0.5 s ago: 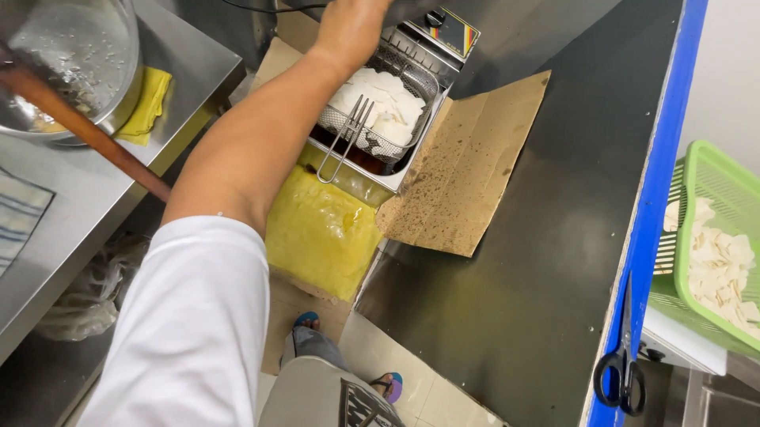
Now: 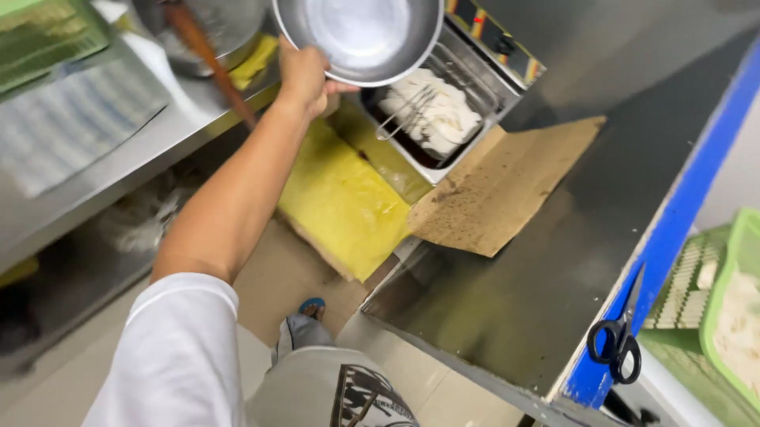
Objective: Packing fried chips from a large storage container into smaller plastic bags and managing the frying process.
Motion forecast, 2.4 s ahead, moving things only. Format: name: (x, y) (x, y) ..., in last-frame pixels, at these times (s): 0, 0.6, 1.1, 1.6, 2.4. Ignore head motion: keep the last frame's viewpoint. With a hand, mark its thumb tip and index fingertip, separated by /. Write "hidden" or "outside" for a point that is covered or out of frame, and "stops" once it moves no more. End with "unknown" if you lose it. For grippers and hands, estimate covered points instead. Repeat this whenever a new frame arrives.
empty stainless steel bowl: (359, 21) (360, 404) outside outside outside
left hand: (319, 66)/(310, 30) (311, 400)/(346, 358) outside outside outside

